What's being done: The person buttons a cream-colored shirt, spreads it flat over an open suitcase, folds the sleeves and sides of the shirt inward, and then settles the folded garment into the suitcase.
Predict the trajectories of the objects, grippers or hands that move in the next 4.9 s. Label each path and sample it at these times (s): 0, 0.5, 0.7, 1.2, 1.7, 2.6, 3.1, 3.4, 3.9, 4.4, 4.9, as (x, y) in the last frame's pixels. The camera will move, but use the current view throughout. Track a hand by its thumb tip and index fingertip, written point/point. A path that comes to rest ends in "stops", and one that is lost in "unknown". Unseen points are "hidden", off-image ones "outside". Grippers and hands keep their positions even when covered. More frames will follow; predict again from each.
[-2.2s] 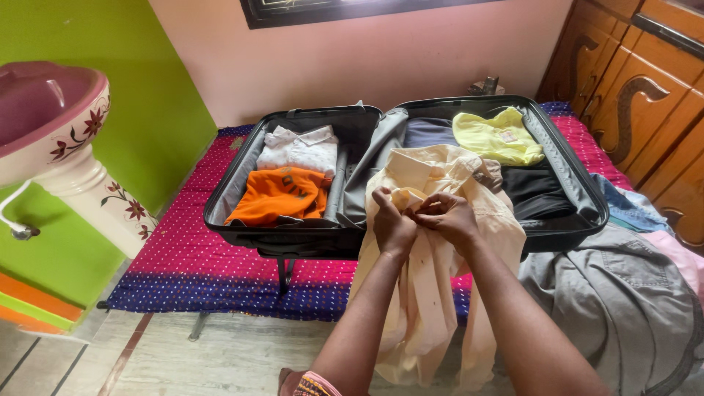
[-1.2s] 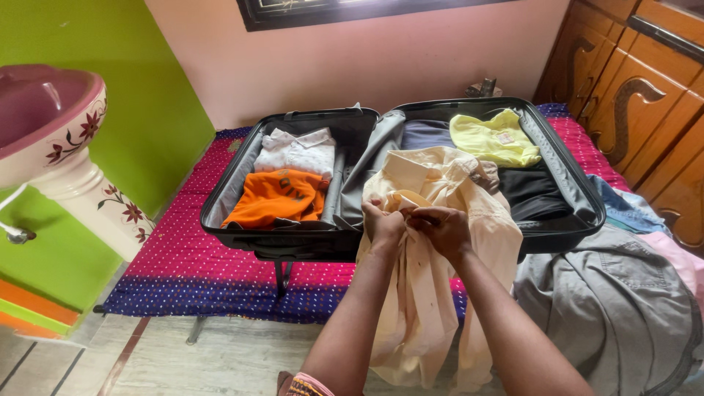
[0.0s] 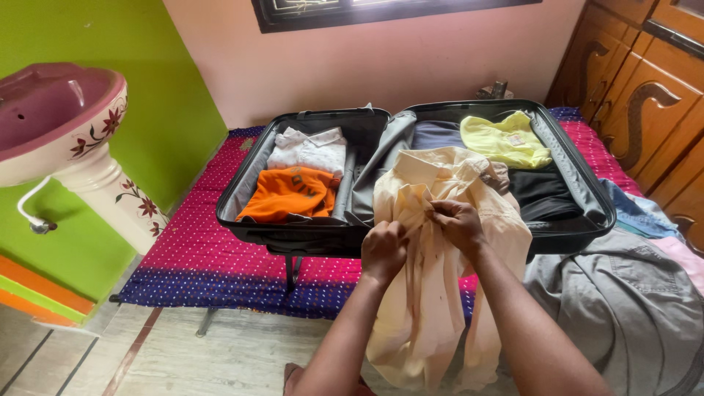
left hand: (408, 236)/(403, 234) (398, 227)/(397, 221) (409, 242)/(417, 228) (411, 241)/(403, 235) (402, 245)/(406, 242) (408, 246)/(407, 244) (419, 248)/(419, 245) (421, 250)/(422, 247) (419, 250)/(418, 245) (415, 249)/(414, 245) (423, 255)/(419, 256)
right hand: (430, 213)/(427, 207) (434, 213)/(431, 204) (436, 214)/(438, 207) (447, 253)/(443, 242) (440, 257)/(446, 253) (447, 243)/(442, 241) (432, 246)/(438, 233) (431, 249)/(436, 236) (434, 250)/(437, 235) (435, 256)/(429, 235) (429, 261)/(434, 241)

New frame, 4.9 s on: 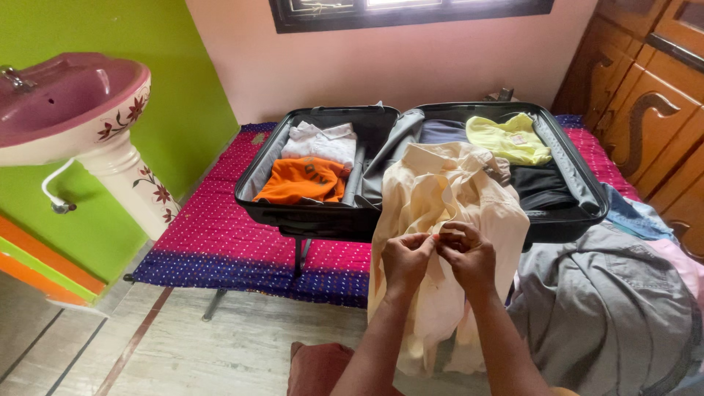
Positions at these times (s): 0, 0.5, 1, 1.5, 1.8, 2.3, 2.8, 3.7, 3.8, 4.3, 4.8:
left hand: (433, 237)/(429, 238) (421, 236)/(420, 235) (426, 236)/(410, 225) (425, 241)/(426, 232) (426, 261)/(419, 254) (413, 247)/(409, 245) (445, 259)/(436, 241) (436, 249)/(431, 239) (431, 248)/(430, 238) (432, 252)/(436, 245) (441, 254)/(434, 249)
right hand: (438, 244)/(444, 225) (432, 246)/(436, 237) (442, 244)/(441, 235) (445, 250)/(444, 230) (448, 247)/(446, 228) (448, 243)/(460, 239) (455, 242)/(449, 232) (441, 251)/(439, 246) (440, 258)/(440, 249) (447, 249)/(447, 246) (446, 246)/(445, 244)

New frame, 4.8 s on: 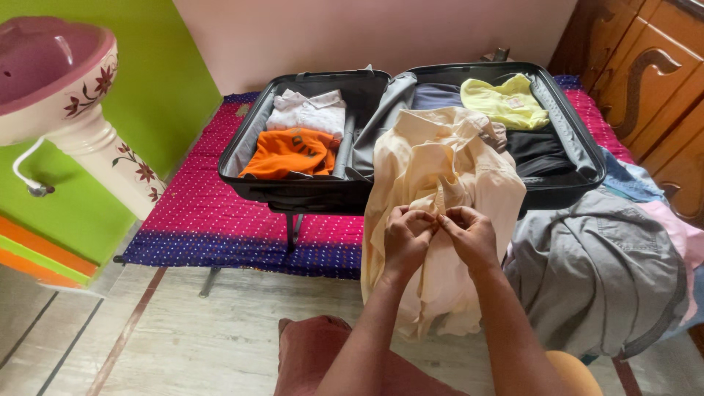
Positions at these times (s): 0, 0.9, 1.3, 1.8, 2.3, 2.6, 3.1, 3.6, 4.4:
left hand: (436, 224)/(429, 219) (425, 220)/(423, 215) (430, 220)/(428, 216) (434, 221)/(432, 219) (436, 219)/(435, 218) (434, 217)/(434, 215) (441, 192)/(438, 192) (438, 184)/(434, 183) (439, 189)/(431, 187)
right hand: (441, 216)/(440, 214) (446, 214)/(444, 213) (451, 212)/(449, 209) (454, 211)/(454, 206) (447, 212)/(454, 196) (445, 212)/(450, 198) (447, 193)/(453, 183) (445, 186)/(449, 176) (438, 196)/(443, 181)

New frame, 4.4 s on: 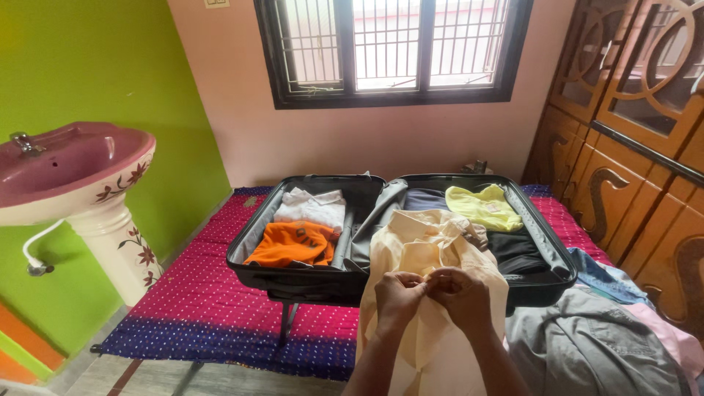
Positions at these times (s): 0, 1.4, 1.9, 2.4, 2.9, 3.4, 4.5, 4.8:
cream-colored shirt: (431, 312) (430, 320) (430, 320) (435, 300) (432, 261) (431, 241) (411, 166) (408, 147)
left hand: (428, 282)/(421, 280) (417, 276)/(422, 280) (422, 269)/(429, 274) (409, 236)/(407, 233) (408, 221)/(405, 211) (405, 164)/(400, 160) (388, 99)/(386, 89) (383, 76)/(380, 73)
right hand: (428, 289)/(432, 275) (428, 284)/(436, 277) (444, 263)/(434, 279) (442, 259)/(443, 254) (455, 203)/(463, 196) (457, 202)/(457, 206) (449, 115)/(445, 106) (445, 82)/(441, 83)

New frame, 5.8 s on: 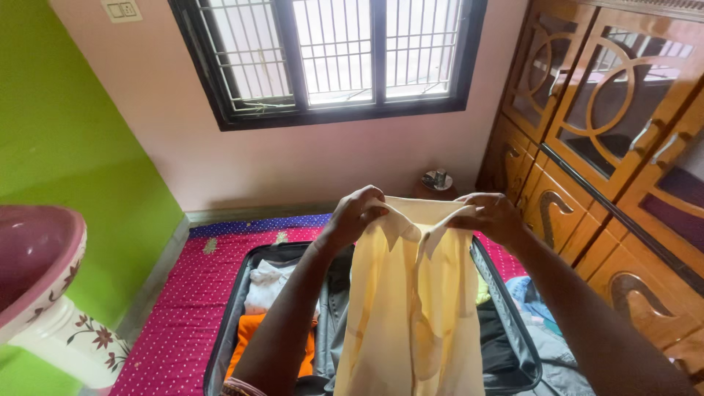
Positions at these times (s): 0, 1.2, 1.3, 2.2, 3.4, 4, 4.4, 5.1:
cream-colored shirt: (412, 308) (435, 326) (434, 324) (431, 333) (458, 256) (433, 212) (363, 175) (232, 123)
left hand: (385, 209)/(381, 200) (410, 238)/(385, 224) (405, 235)/(381, 223) (417, 242)/(399, 222) (452, 330)/(454, 291) (352, 233)/(340, 226) (272, 167)/(266, 157) (103, 73)/(114, 62)
right hand: (452, 222)/(454, 210) (443, 253)/(426, 227) (441, 247)/(432, 231) (439, 237)/(434, 232) (424, 106)/(427, 95) (514, 67)/(519, 60) (481, 61)/(487, 55) (356, 73)/(365, 77)

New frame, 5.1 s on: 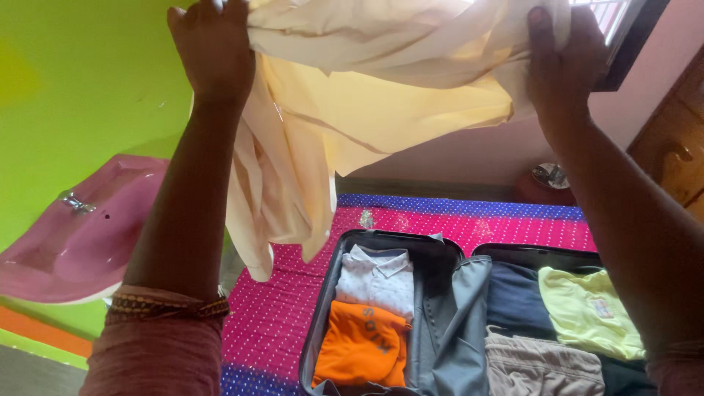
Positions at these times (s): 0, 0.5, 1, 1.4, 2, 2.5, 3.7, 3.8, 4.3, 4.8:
cream-colored shirt: (357, 93) (408, 193) (432, 282) (446, 298) (459, 300) (489, 302) (494, 305) (492, 304) (488, 307) (485, 299)
left hand: (223, 30)/(235, 17) (332, 186)/(336, 184) (424, 321)/(427, 304) (428, 337)/(438, 329) (440, 357)/(443, 338) (479, 353)/(487, 337) (488, 373)/(492, 363) (491, 370)/(496, 360) (440, 369)/(433, 364) (470, 346)/(465, 344)
right hand: (538, 28)/(544, 33) (530, 145)/(541, 149) (586, 238)/(592, 245) (598, 267)/(597, 269) (633, 280)/(604, 289) (682, 311)/(690, 300) (552, 378)/(549, 349) outside/(519, 354) (575, 343)/(564, 334) (484, 359)/(478, 338)

